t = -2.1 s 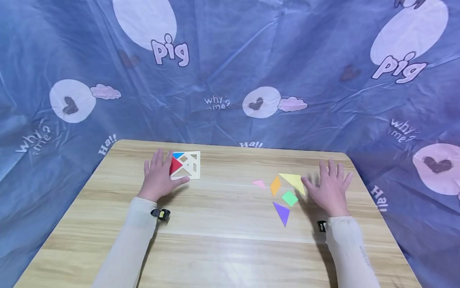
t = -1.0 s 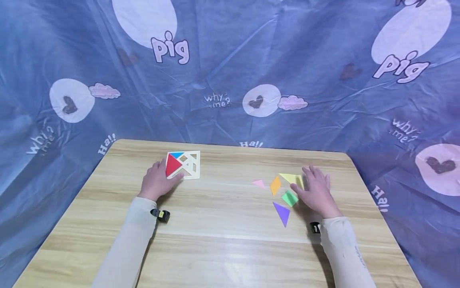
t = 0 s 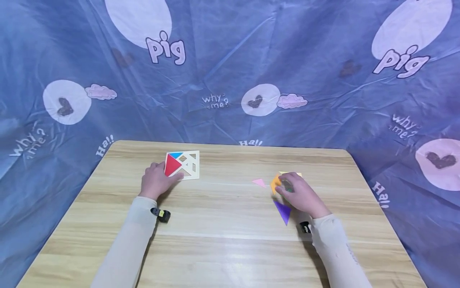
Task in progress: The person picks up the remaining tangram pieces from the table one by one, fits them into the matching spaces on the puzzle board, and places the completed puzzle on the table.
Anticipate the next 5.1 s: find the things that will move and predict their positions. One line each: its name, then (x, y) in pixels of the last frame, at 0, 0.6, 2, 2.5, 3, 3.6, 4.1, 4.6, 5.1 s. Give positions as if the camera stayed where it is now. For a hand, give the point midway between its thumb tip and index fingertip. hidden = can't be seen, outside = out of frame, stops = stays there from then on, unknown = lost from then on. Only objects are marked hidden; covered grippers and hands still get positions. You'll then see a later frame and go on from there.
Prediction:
wooden tangram puzzle board: (183, 165) (183, 164) (192, 176) (200, 179) (208, 184) (213, 188) (221, 194) stops
left hand: (177, 170) (176, 171) (187, 185) (193, 190) (198, 196) (201, 202) (203, 205) (217, 190) (217, 191)
right hand: (283, 185) (273, 188) (240, 204) (228, 206) (226, 208) (232, 212) (242, 215) stops

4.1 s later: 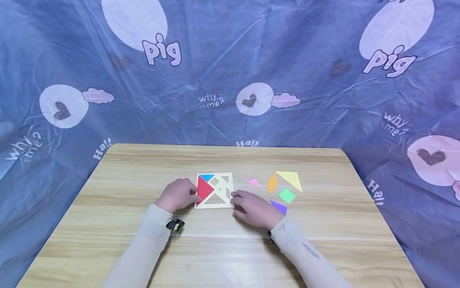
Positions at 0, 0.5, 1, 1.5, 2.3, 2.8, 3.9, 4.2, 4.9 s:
wooden tangram puzzle board: (215, 190) (215, 190) (216, 191) (223, 198) (226, 198) stops
left hand: (198, 201) (212, 186) (212, 188) (218, 194) (220, 194) (219, 194) (217, 202) stops
right hand: (236, 211) (234, 211) (236, 212) (243, 213) (247, 212) (258, 194) (288, 189) (293, 182) (298, 176)

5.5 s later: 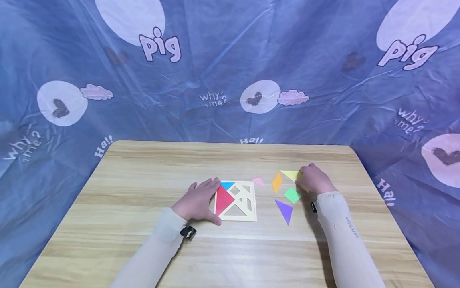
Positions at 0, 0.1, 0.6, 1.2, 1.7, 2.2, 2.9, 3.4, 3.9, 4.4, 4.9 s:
large yellow triangle piece: (295, 176) (294, 176) (296, 176) (296, 178) (297, 175) (300, 175) (285, 176) (275, 179) (270, 184) (258, 194) (249, 207)
right hand: (304, 181) (304, 181) (305, 180) (304, 179) (306, 174) (311, 175) (297, 177) (286, 180) (279, 183) (267, 193) (259, 205)

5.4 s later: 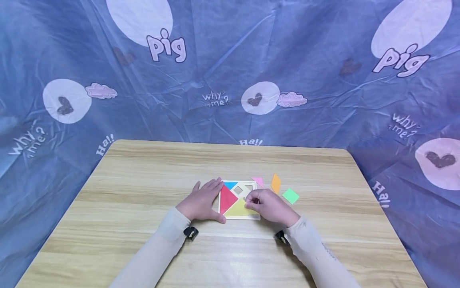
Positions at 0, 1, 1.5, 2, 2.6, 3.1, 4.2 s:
right hand: (250, 209) (250, 209) (251, 211) (253, 212) (253, 213) (254, 216) (266, 199)

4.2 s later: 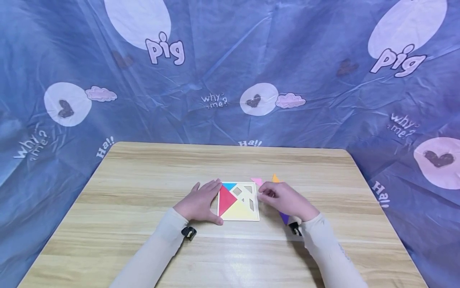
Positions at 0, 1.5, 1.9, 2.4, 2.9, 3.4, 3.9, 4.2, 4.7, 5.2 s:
orange parallelogram piece: (275, 179) (275, 184) (273, 184) (271, 187) (270, 189) (270, 189) (268, 191) stops
right hand: (264, 199) (280, 194) (278, 199) stops

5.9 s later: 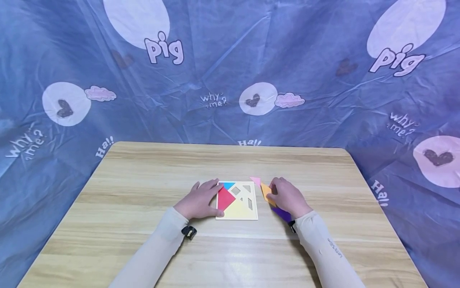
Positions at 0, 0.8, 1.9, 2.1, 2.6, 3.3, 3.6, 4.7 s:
orange parallelogram piece: (267, 194) (267, 189) (265, 186) (265, 186) (262, 187) (255, 190) (250, 197) (250, 204)
right hand: (275, 195) (276, 191) (272, 187) (272, 187) (269, 187) (263, 191) (258, 197) (257, 204)

